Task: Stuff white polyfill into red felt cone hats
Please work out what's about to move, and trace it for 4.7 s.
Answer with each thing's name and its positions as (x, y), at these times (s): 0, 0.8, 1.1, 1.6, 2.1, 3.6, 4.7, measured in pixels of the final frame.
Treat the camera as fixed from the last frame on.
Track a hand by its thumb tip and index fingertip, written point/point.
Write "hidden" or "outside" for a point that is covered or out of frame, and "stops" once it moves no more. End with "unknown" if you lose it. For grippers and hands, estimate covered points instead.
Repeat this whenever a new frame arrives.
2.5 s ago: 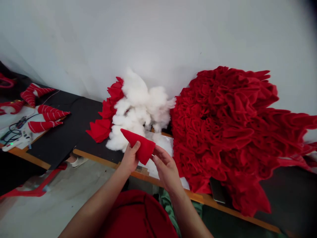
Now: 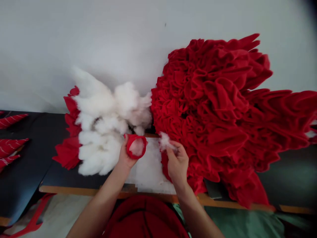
red felt cone hat: (136, 146) (135, 147) (136, 150) (136, 153) (139, 152) (138, 153) (141, 155)
left hand: (128, 135)/(135, 136) (131, 142)/(136, 133) (134, 149)/(137, 135) (137, 159)/(141, 137) (139, 160)/(141, 138) (134, 152)/(142, 141) (137, 147)/(139, 142)
right hand: (166, 146)/(166, 142) (147, 161)/(141, 149) (143, 164)/(134, 147) (142, 172)/(130, 153) (144, 167)/(136, 154) (148, 164)/(139, 156) (147, 163)/(150, 152)

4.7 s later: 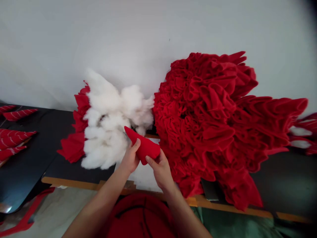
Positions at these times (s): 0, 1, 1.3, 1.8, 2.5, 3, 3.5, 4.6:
red felt cone hat: (144, 147) (142, 145) (140, 145) (142, 145) (141, 145) (141, 144) (140, 142) (139, 142)
left hand: (140, 139)/(142, 137) (144, 145)/(143, 140) (141, 143)/(142, 139) (143, 146)/(138, 131) (146, 152)/(139, 131) (145, 149)/(139, 130) (138, 139)/(141, 137) (133, 134)/(139, 135)
right hand: (149, 154)/(151, 145) (146, 155)/(147, 142) (148, 156)/(146, 146) (146, 158)/(145, 146) (143, 156)/(142, 144) (143, 156)/(141, 143) (146, 153)/(145, 144) (146, 151)/(142, 144)

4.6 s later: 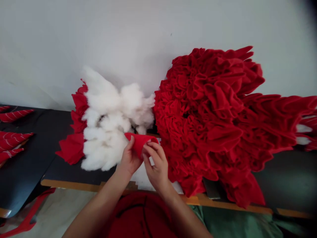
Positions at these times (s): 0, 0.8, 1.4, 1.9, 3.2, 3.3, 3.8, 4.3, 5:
red felt cone hat: (141, 143) (144, 145) (120, 149) (118, 153) (138, 141) (138, 142) (142, 144) (139, 146) (135, 169)
left hand: (134, 135)/(140, 136) (148, 151)/(139, 138) (108, 143)/(115, 140) (105, 146)/(112, 142) (133, 135)/(139, 134) (132, 133)/(137, 133) (134, 136)/(141, 136) (139, 148)/(141, 141) (136, 169)/(141, 157)
right hand: (149, 153)/(144, 146) (156, 150)/(156, 151) (150, 154)/(148, 151) (141, 144)/(138, 142) (149, 153)/(139, 147) (151, 153)/(142, 146) (149, 156)/(142, 153) (144, 158)/(147, 154) (149, 189)/(150, 184)

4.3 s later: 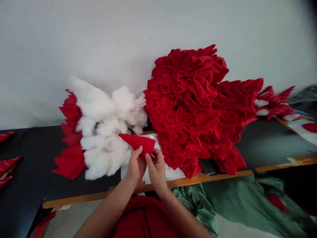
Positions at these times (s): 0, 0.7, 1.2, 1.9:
red felt cone hat: (141, 143) (142, 165) (198, 178) (292, 213)
left hand: (142, 145)/(141, 139) (143, 164)/(144, 153) (213, 191)/(194, 162) (309, 219)/(277, 193)
right hand: (147, 153)/(149, 149) (157, 177)/(158, 174) (211, 196)/(207, 186) outside/(300, 215)

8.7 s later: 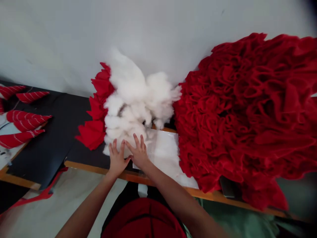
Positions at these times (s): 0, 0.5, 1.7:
left hand: (129, 154)/(123, 141) (127, 154)/(125, 144) (118, 160)/(114, 154)
right hand: (131, 155)/(125, 141) (144, 144)/(137, 138) (151, 132)/(153, 131)

